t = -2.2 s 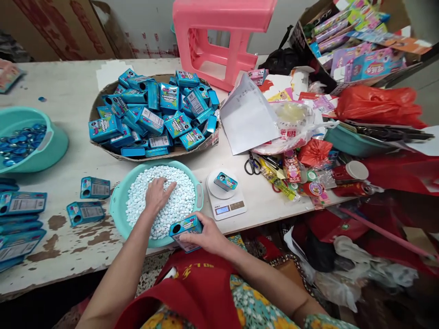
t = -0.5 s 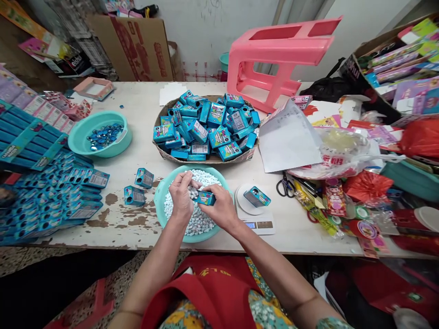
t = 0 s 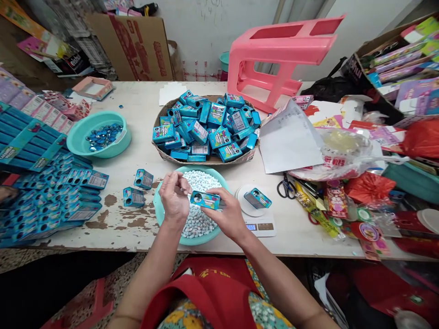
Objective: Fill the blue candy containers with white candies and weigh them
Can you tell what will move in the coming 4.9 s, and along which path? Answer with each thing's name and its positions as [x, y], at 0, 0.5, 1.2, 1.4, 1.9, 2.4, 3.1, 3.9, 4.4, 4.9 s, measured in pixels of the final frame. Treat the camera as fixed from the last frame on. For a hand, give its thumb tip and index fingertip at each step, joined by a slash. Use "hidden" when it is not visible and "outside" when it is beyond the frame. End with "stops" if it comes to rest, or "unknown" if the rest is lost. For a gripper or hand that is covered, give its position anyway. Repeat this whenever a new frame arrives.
blue candy container: [206, 200] [227, 202] [201, 202] [203, 200] [202, 198] [203, 198] [202, 197] [299, 218] stops
left hand: [176, 172]/[182, 175] [213, 188]/[209, 186] [182, 176]/[182, 178] [180, 175]/[181, 178] [177, 170]/[182, 178] [183, 170]/[188, 179] [182, 168]/[187, 175] [202, 191]/[200, 189] [199, 189]/[197, 187] [193, 191]/[192, 190]
right hand: [205, 206]/[206, 194] [224, 208]/[228, 197] [199, 206]/[198, 198] [196, 204]/[199, 195] [196, 203]/[197, 192] [197, 202]/[199, 191] [197, 203]/[201, 191] [302, 218]/[313, 220] [284, 206]/[289, 200] [269, 204]/[275, 195]

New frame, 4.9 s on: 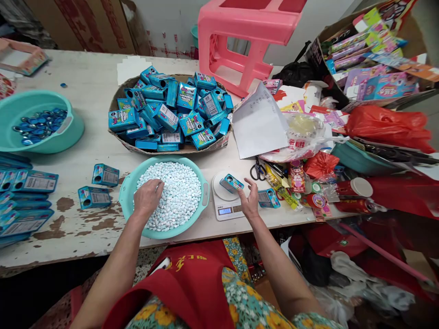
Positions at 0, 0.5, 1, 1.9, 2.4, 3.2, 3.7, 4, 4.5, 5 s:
blue candy container: [232, 184] [229, 182] [189, 178] [161, 184] [133, 199] [96, 219] stops
blue candy container: [268, 198] [268, 198] [268, 198] [268, 198] [268, 198] [227, 181] stops
blue candy container: hidden hidden hidden hidden hidden [180, 122] [178, 145] [182, 205] [193, 242] [200, 195]
left hand: [163, 184]/[162, 183] [167, 180]/[169, 181] [157, 170]/[170, 168] [150, 197]/[146, 185] unknown
right hand: [240, 188]/[246, 179] [226, 185]/[233, 178] [181, 186]/[183, 175] [189, 194]/[199, 171] [268, 202]/[281, 199] [240, 194]/[248, 182] [242, 196]/[246, 185] [190, 218]/[200, 188] [188, 257]/[193, 232] [195, 201]/[198, 189]

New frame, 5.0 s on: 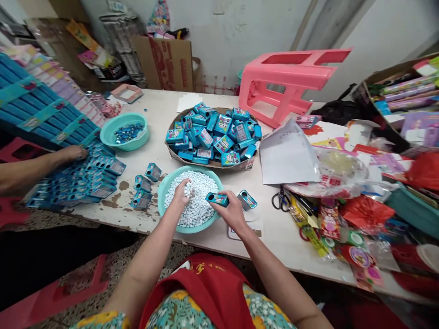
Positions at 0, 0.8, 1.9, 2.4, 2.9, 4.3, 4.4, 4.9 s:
blue candy container: [217, 199] [190, 192] [192, 191] [211, 194] [212, 194] [201, 186] [201, 189] [295, 220]
left hand: [190, 178]/[189, 182] [170, 169]/[172, 174] [172, 164]/[178, 170] [193, 177]/[190, 179] [189, 176]/[187, 182] [192, 160]/[192, 168] [193, 158]/[193, 166] [190, 177]/[189, 184]
right hand: [213, 202]/[217, 195] [179, 198]/[184, 190] [181, 196]/[186, 187] [205, 198]/[210, 188] [205, 196]/[210, 189] [195, 191]/[197, 182] [194, 191]/[198, 183] [296, 220]/[307, 221]

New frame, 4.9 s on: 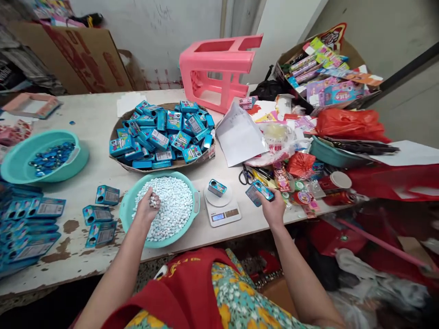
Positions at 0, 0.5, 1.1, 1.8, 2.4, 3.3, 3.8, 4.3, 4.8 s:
blue candy container: [217, 187] [217, 187] [183, 196] [173, 193] [220, 187] [220, 186] [220, 186] [221, 186] [200, 197]
blue candy container: hidden hidden hidden hidden [152, 142] [187, 213] [230, 220] [244, 219] [256, 218]
left hand: [154, 188]/[154, 196] [145, 188]/[150, 194] [153, 172]/[162, 186] [142, 168]/[151, 179] [160, 139]/[148, 134] [181, 206]/[182, 205] [179, 193]/[178, 192] [216, 189]/[218, 180] [180, 185]/[192, 183]
right hand: [259, 192]/[267, 189] [236, 194]/[252, 183] [177, 202]/[178, 193] [169, 196]/[170, 187] [216, 186]/[221, 182] [194, 234]/[208, 205] [227, 225]/[235, 218] unknown

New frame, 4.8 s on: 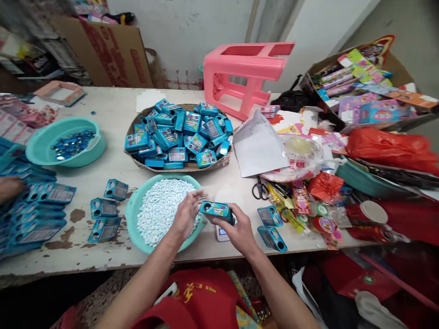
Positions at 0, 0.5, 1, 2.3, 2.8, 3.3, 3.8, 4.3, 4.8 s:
blue candy container: [217, 212] [189, 212] [201, 211] [118, 179] [131, 184] [127, 188] stops
blue candy container: [272, 239] [272, 239] [272, 239] [272, 239] [275, 236] [269, 238] [263, 243] [224, 220] [181, 210]
left hand: [195, 194]/[206, 192] [175, 197]/[176, 195] [166, 198]/[163, 195] [122, 185]/[109, 181] [145, 189]/[141, 184] [187, 197]/[182, 194] [176, 193]/[174, 194] [164, 189]/[165, 193] [156, 187]/[159, 193]
right hand: [216, 217]/[219, 207] [188, 217]/[192, 206] [199, 216]/[203, 206] [234, 232]/[240, 222] [274, 235]/[288, 229] [274, 235]/[278, 226] [274, 250]/[271, 231] [221, 228]/[229, 217] [173, 218]/[175, 206]

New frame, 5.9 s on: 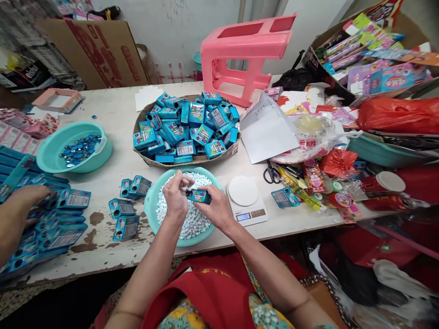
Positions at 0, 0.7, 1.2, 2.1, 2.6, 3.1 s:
blue candy container: [199, 196] [221, 193] [209, 196] [192, 203] [193, 198] [195, 191]
left hand: [180, 171]/[186, 184] [207, 196]/[204, 188] [185, 181]/[186, 187] [172, 174]/[177, 183] [175, 173]/[179, 180] [173, 171]/[178, 174]
right hand: [196, 201]/[197, 190] [221, 199]/[227, 189] [211, 203]/[215, 191] [192, 205]/[192, 195] [194, 203]/[193, 192] [193, 199]/[194, 187]

